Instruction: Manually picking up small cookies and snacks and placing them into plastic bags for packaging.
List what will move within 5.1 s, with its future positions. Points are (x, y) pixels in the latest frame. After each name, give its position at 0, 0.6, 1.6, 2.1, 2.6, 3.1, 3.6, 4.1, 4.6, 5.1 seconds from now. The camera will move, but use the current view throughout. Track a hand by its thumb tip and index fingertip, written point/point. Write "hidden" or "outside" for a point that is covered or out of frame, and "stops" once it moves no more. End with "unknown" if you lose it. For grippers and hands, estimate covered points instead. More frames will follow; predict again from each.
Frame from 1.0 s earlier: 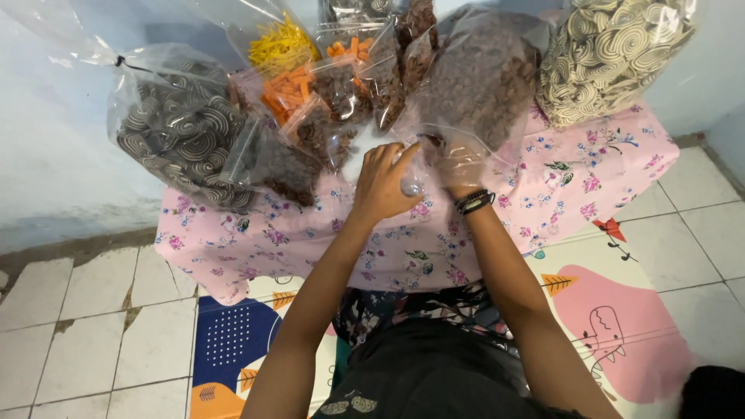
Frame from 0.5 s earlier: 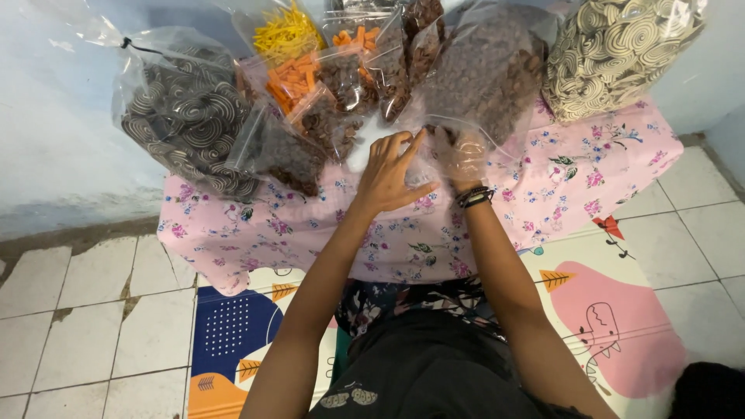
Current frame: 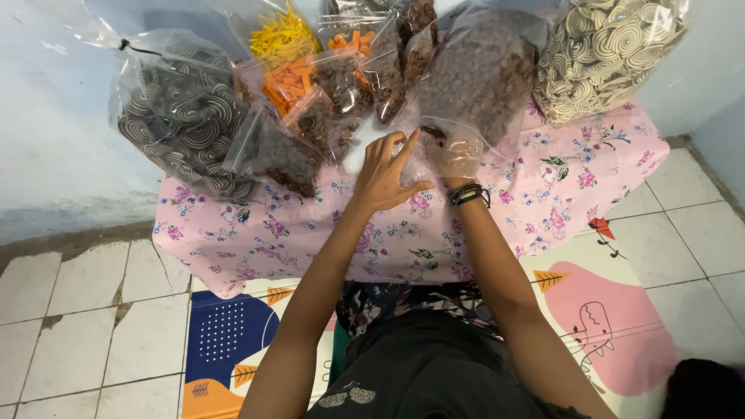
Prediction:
handful of small brown cookies: (435, 135) (441, 137) (441, 137) (441, 137) (432, 137) (437, 138) (431, 137) (430, 139) (429, 143) (424, 151)
right hand: (437, 123)/(454, 131) (432, 133)/(448, 138) (420, 138)/(429, 130) (421, 139)/(432, 130) (409, 136)/(420, 125) (408, 139)/(421, 125) (388, 135)/(403, 117) (449, 116)/(451, 107) (426, 122)/(429, 115) (420, 131)/(422, 123)

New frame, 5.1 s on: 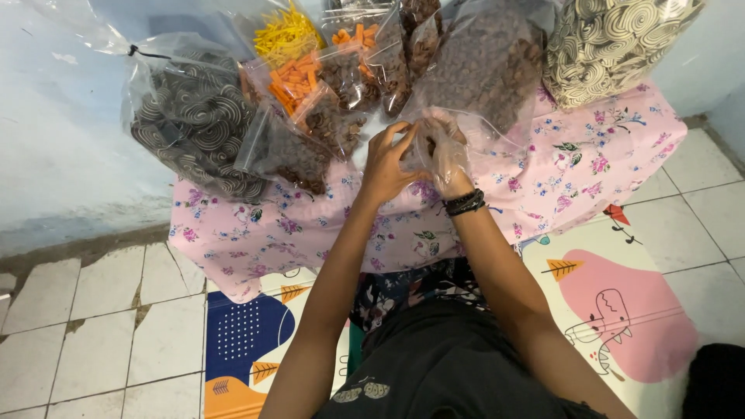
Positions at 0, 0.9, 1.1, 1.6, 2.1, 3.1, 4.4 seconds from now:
small clear plastic bag: (417, 152) (418, 155) (418, 155) (421, 155) (421, 156) (432, 169) (422, 155)
left hand: (435, 181)/(417, 124) (436, 190)/(420, 126) (437, 189)/(421, 126) (438, 188)/(420, 123) (439, 190)/(423, 126) (442, 199)/(437, 139) (435, 184)/(416, 124)
right hand: (426, 125)/(428, 117) (446, 111)/(428, 101) (439, 130)/(430, 112) (452, 145)/(445, 124) (439, 139)/(443, 113) (417, 161)/(414, 145) (434, 151)/(434, 141)

